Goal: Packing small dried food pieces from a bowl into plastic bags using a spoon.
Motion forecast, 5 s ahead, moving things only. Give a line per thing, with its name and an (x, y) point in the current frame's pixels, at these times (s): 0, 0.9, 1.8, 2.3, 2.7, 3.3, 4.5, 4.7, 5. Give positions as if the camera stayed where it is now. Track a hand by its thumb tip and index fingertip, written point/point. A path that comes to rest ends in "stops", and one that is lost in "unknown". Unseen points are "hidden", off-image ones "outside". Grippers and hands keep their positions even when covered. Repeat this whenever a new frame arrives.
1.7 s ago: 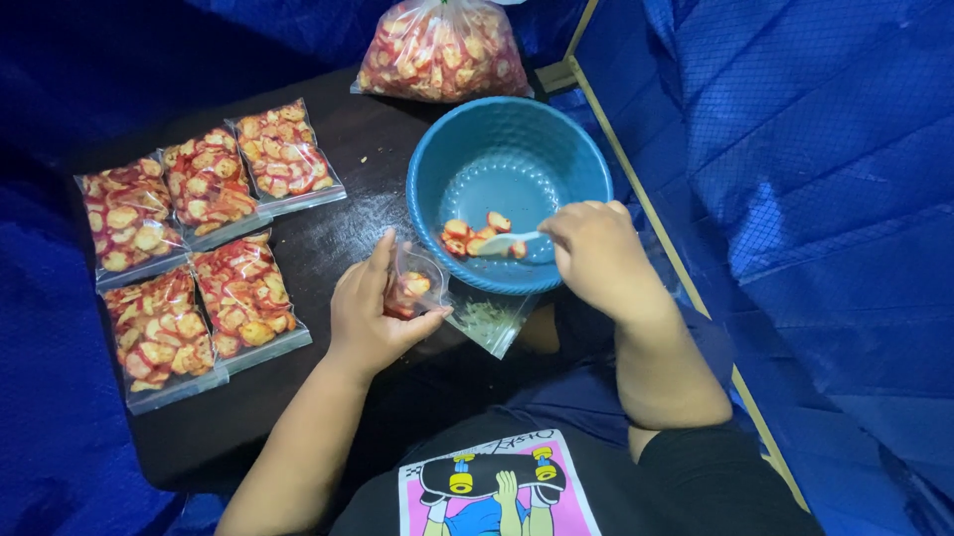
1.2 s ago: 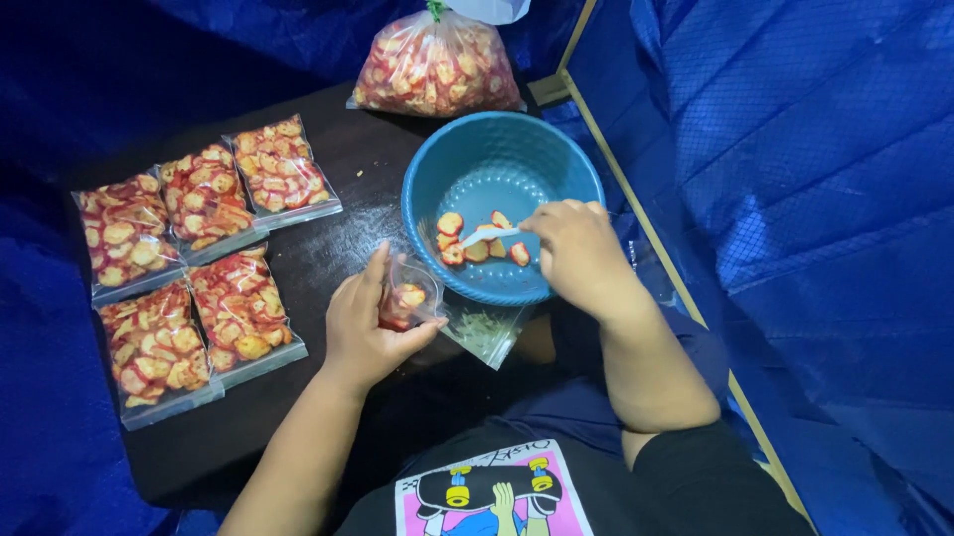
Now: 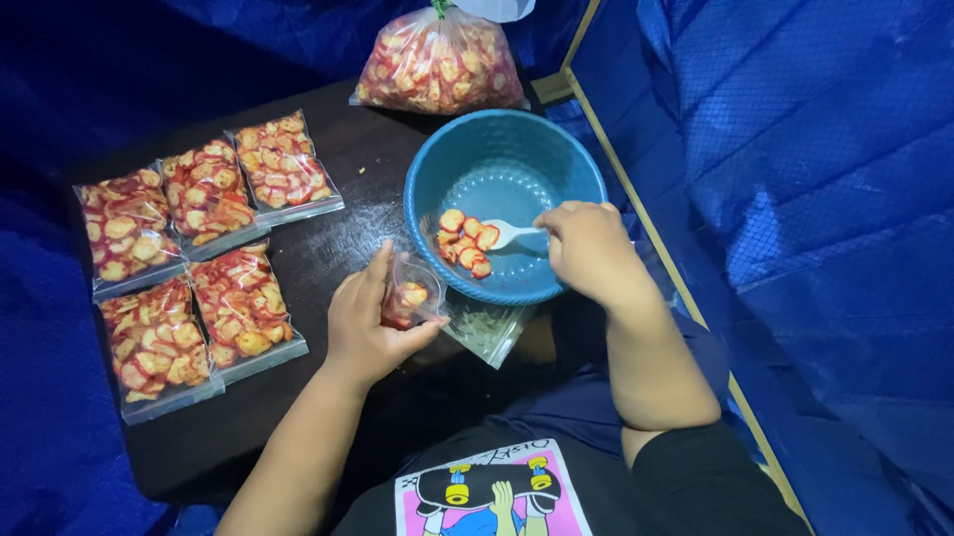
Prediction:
white plastic spoon: (514, 231) (515, 218) (455, 259) (495, 219) (521, 220) (525, 238) (493, 240) (488, 235) (455, 264)
right hand: (555, 230)/(537, 228) (559, 225)/(539, 215) (517, 259)/(482, 253) (557, 228)/(531, 217) (569, 226)/(548, 218) (578, 238)/(556, 233) (542, 235)/(525, 234) (541, 240)/(523, 232) (519, 258)/(495, 257)

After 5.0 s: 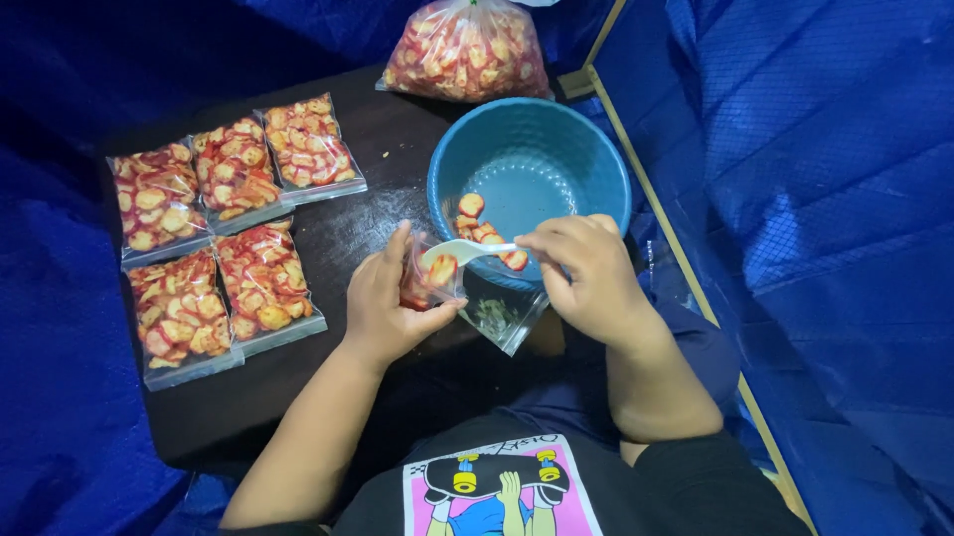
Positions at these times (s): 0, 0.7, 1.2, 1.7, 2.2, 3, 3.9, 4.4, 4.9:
white plastic spoon: (477, 249) (502, 223) (522, 214) (530, 202) (505, 234) (494, 220) (532, 211) (504, 239) (499, 241)
loose pile of red-edged chips: (483, 231) (483, 231) (484, 205) (478, 198) stops
right hand: (542, 246)/(517, 244) (564, 232)/(534, 221) (572, 220)/(552, 218) (580, 212)/(558, 206) (556, 229)/(538, 232) (565, 230)/(538, 223) (585, 217)/(561, 212) (561, 240)/(542, 237) (566, 249)/(545, 240)

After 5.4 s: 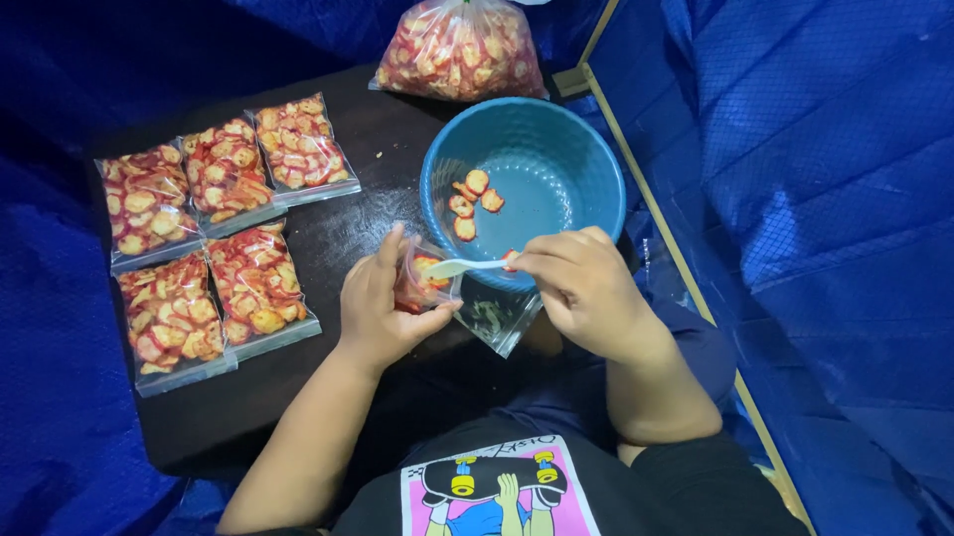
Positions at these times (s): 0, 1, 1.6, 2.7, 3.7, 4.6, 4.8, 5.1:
white plastic spoon: (468, 265) (528, 208) (499, 241) (521, 206) (533, 206) (501, 232) (473, 256) (538, 228)
loose pile of red-edged chips: (471, 201) (481, 237) (483, 227) stops
right hand: (532, 258)/(507, 265) (581, 210)/(567, 213) (556, 239)/(538, 235) (587, 214)/(556, 204) (586, 213)/(565, 205) (578, 236)/(549, 227) (550, 256)/(515, 248) (619, 234)/(583, 224)

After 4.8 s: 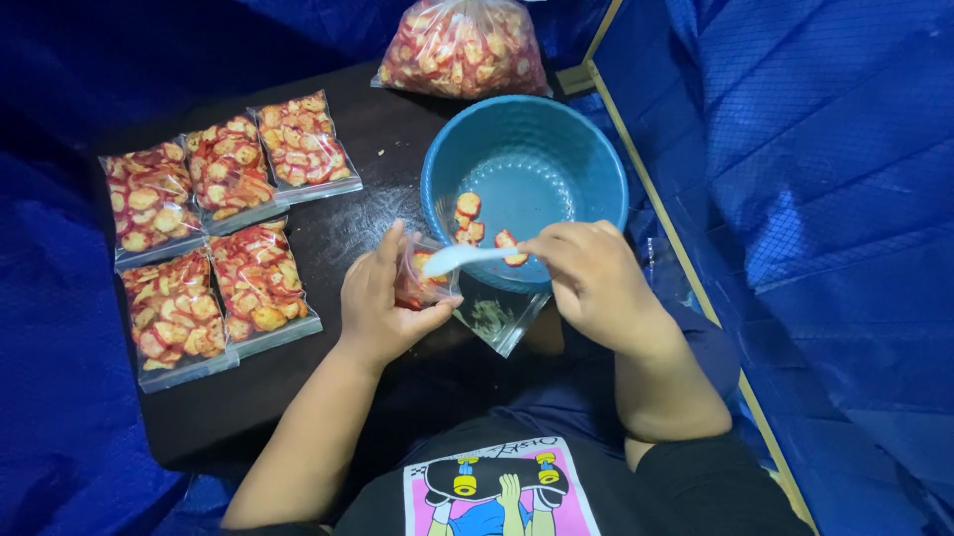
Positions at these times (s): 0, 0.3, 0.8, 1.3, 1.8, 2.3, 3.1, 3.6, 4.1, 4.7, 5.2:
white plastic spoon: (474, 255) (539, 226) (545, 215) (522, 247) (508, 233) (526, 236) (578, 207) (534, 235) (509, 223) (523, 212) (474, 247)
right hand: (551, 254)/(516, 246) (621, 232)/(585, 222) (615, 216)/(583, 209) (582, 238)/(555, 238) (567, 234)/(541, 229) (588, 234)/(558, 231) (631, 219)/(609, 210) (594, 236)/(566, 230) (567, 224)/(544, 219) (573, 215)/(567, 215) (522, 246)/(519, 246)

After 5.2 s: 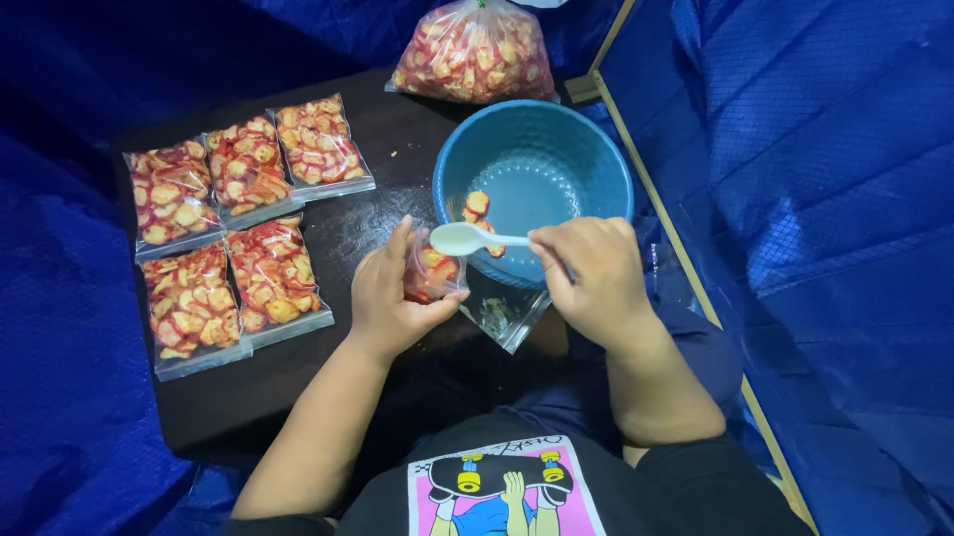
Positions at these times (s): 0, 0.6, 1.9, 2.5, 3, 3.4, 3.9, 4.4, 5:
white plastic spoon: (483, 240) (540, 232) (529, 249) stops
small zip bag of red-edged chips: (432, 271) (432, 270) (433, 291) (436, 284) (445, 284) (442, 296) (451, 313) (462, 306) (467, 300)
left hand: (464, 296)/(407, 217) (462, 293)/(404, 217) (478, 305)/(381, 231) (449, 310)/(435, 293) (456, 334)/(434, 296) (455, 337)/(435, 295) (455, 326)/(445, 300) (454, 313)/(444, 275) (481, 342)/(455, 288)
right hand: (530, 241)/(527, 241) (552, 249)/(553, 249) (442, 371)/(461, 280) (458, 310)/(456, 252) (456, 320)/(453, 285) (463, 316)/(458, 287) (478, 314)/(467, 291) (469, 320)/(469, 291) (475, 335)/(474, 299)

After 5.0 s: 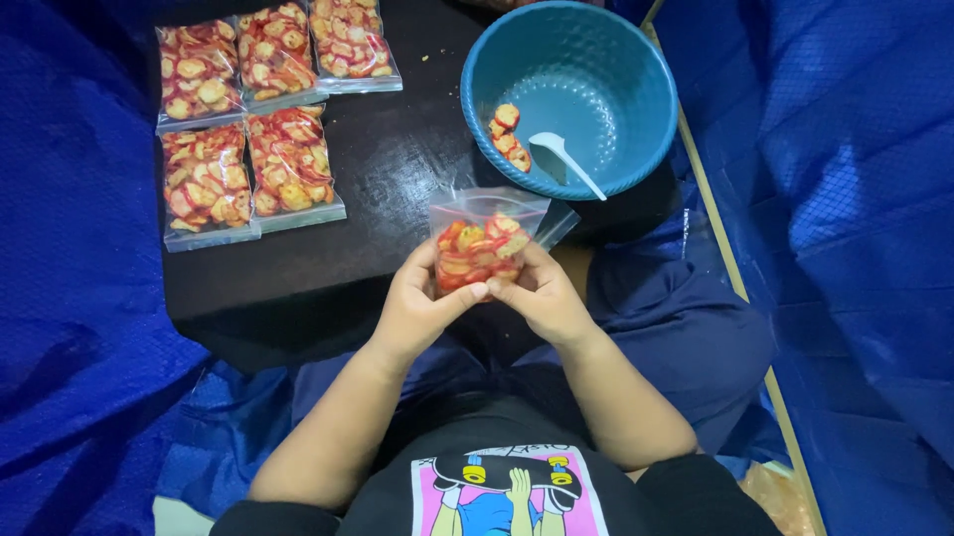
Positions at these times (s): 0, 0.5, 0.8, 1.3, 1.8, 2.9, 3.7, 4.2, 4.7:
small zip bag of red-edged chips: (480, 246) (476, 241) (478, 240) (470, 239) (466, 250) (476, 262) (480, 268) (487, 263) (500, 260)
left hand: (489, 292)/(468, 231) (482, 293)/(468, 256) (469, 276)/(465, 260) (474, 276)/(466, 273) (480, 282)/(471, 261) (471, 284)/(467, 254) (469, 279)/(467, 257) (483, 289)/(469, 247) (475, 287)/(469, 254)
right hand: (484, 284)/(487, 245) (496, 276)/(502, 221) (501, 280)/(507, 228) (496, 277)/(506, 222) (496, 278)/(506, 223) (496, 275)/(496, 232) (493, 280)/(500, 248) (498, 274)/(504, 238) (500, 272)/(509, 222)

